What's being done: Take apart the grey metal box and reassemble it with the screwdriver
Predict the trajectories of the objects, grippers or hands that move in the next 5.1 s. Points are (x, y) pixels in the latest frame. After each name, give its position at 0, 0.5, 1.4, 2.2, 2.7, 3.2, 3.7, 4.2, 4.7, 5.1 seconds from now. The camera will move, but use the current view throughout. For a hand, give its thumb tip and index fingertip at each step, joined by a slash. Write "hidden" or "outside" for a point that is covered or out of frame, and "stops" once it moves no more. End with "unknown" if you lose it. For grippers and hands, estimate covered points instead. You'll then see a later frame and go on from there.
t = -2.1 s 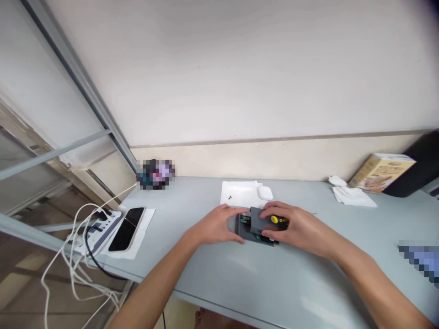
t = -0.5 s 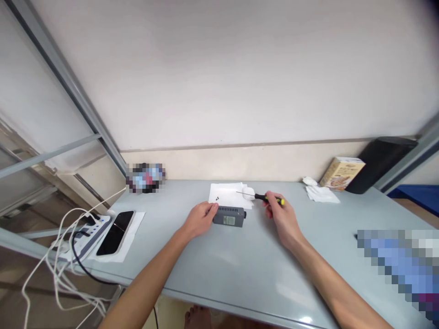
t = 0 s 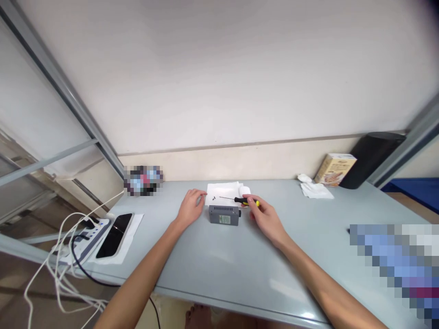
left hand: (203, 197)/(208, 196) (208, 199)/(215, 196) (209, 201)/(216, 199) (215, 200)/(217, 200) (213, 200)/(217, 200) (214, 200)/(217, 201) (214, 199)/(218, 201) (215, 200)/(218, 202) (215, 199)/(218, 201) (213, 196)/(217, 197)
right hand: (248, 197)/(243, 198) (243, 201)/(238, 199) (245, 199)/(240, 199) (251, 197)/(244, 198) (249, 197)/(243, 199) (250, 197)/(244, 200) (252, 196)/(245, 199) (252, 196)/(246, 199) (252, 195)/(248, 197) (256, 184)/(250, 187)

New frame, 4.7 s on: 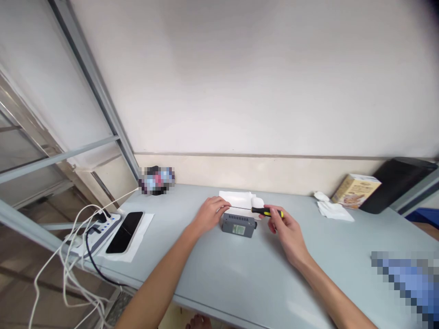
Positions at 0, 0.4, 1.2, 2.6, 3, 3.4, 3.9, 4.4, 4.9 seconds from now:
black and yellow screwdriver: (257, 210) (260, 201) (293, 207) (278, 208) (274, 204) (274, 203) (272, 203) (279, 199) (251, 201)
small black screw: (230, 207) (230, 202) (263, 218) (255, 221) (255, 220) (255, 220) (258, 220) hidden hidden
left hand: (229, 206)/(232, 209) (230, 202)/(233, 204) (249, 225)/(251, 225) (250, 225)/(251, 226) (249, 226)/(251, 227) (249, 226)/(250, 226) (248, 226)/(250, 225) (249, 226)/(252, 227) (243, 218)/(249, 215)
right hand: (271, 207)/(264, 208) (279, 196)/(269, 198) (314, 189)/(301, 199) (288, 194)/(277, 195) (288, 196)/(283, 181) (288, 194)/(276, 183) (280, 198)/(267, 190) (294, 187)/(286, 194) (261, 199)/(257, 198)

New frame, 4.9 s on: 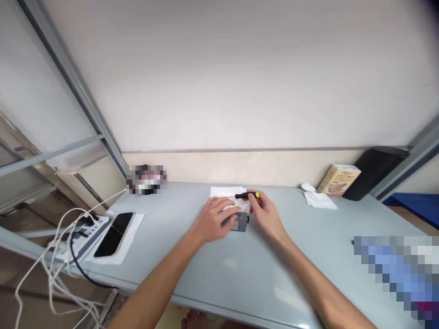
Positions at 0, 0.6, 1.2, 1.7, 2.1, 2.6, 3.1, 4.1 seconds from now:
small black screw: hidden hidden (214, 198) (216, 198) (217, 199) (218, 202) (222, 198) (223, 213)
left hand: (232, 213)/(239, 210) (204, 198)/(212, 195) (212, 201)/(214, 197) (214, 200)/(217, 200) (215, 201)/(216, 202) (217, 203)/(218, 204) (214, 197)/(218, 198) (221, 214)/(215, 211)
right hand: (249, 193)/(247, 192) (249, 195)/(246, 195) (246, 195)/(243, 194) (251, 192)/(246, 192) (253, 191)/(248, 193) (253, 192)/(249, 193) (262, 188)/(258, 191) (258, 192)/(252, 195)

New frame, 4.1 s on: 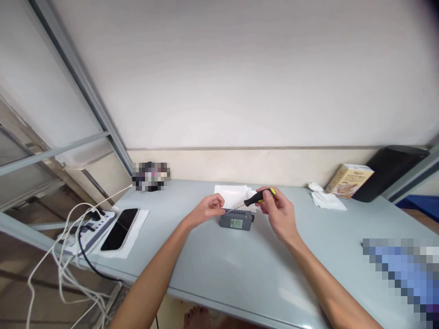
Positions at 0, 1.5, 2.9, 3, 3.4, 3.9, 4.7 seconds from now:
grey metal box: (236, 220) (243, 219) stops
black and yellow screwdriver: (252, 200) (246, 197) (244, 197) (244, 196) (254, 193) (258, 191) (261, 191)
small black screw: hidden (222, 199) (220, 200) (221, 199) (228, 195) (232, 190) (234, 190)
left hand: (226, 212)/(220, 209) (212, 195)/(212, 198) (218, 199)/(221, 203) (219, 200)/(222, 203) (224, 199)/(227, 198) (237, 215)/(236, 212) (236, 209)/(233, 211)
right hand: (264, 190)/(257, 193) (257, 191)/(252, 194) (256, 191)/(249, 193) (257, 190)/(250, 192) (268, 188)/(261, 191) (273, 187)/(267, 190) (274, 187)/(268, 190)

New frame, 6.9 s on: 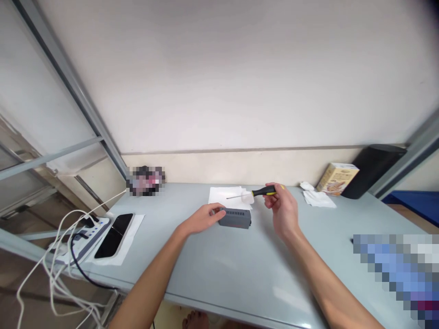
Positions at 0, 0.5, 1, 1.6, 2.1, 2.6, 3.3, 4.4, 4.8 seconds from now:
black and yellow screwdriver: (258, 192) (251, 198) (249, 198) (254, 192) (235, 202) (239, 199) (241, 198) (243, 196) (245, 195)
small black screw: (227, 198) (223, 209) (224, 209) hidden hidden hidden hidden hidden hidden
small black screw: hidden hidden hidden hidden (214, 207) (216, 203) (217, 203) (218, 202) (219, 199)
left hand: (226, 212)/(228, 215) (220, 204)/(222, 208) (223, 208)/(224, 211) (223, 209)/(223, 211) (205, 195)/(207, 199) (214, 206)/(217, 206) (216, 204)/(217, 207) (217, 202)/(218, 206) (219, 200)/(219, 204)
right hand: (276, 184)/(267, 187) (264, 187)/(258, 192) (263, 188)/(257, 190) (269, 184)/(262, 188) (244, 195)/(241, 197) (250, 191)/(245, 195) (253, 190)/(247, 193) (256, 188)/(249, 193) (260, 187)/(253, 190)

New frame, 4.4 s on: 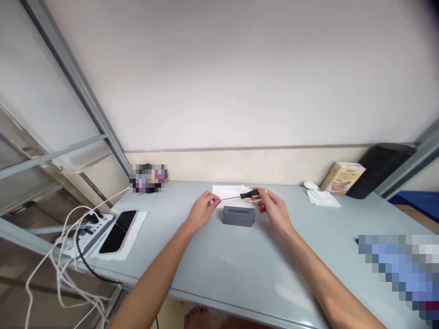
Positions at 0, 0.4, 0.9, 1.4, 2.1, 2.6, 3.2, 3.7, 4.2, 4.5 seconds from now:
black and yellow screwdriver: (246, 195) (248, 193) (252, 192) (279, 189) (281, 196) (273, 195) (268, 191) (267, 193) (280, 197) (276, 202)
small black screw: (220, 200) (221, 197) (224, 198) (245, 196) (250, 208) (248, 208) (245, 208) (245, 208) hidden hidden
left hand: (219, 200)/(221, 204) (221, 198)/(222, 202) (224, 197)/(224, 202) (230, 206)/(233, 201) (231, 211)/(241, 210) (236, 215)/(246, 210) stops
right hand: (259, 187)/(253, 191) (264, 185)/(256, 188) (269, 185)/(260, 187) (302, 178)/(290, 184) (301, 180)/(290, 187) (288, 181)/(278, 183) (284, 182)/(285, 167) (273, 186)/(275, 182) (290, 180)/(284, 191) (281, 188)/(277, 197)

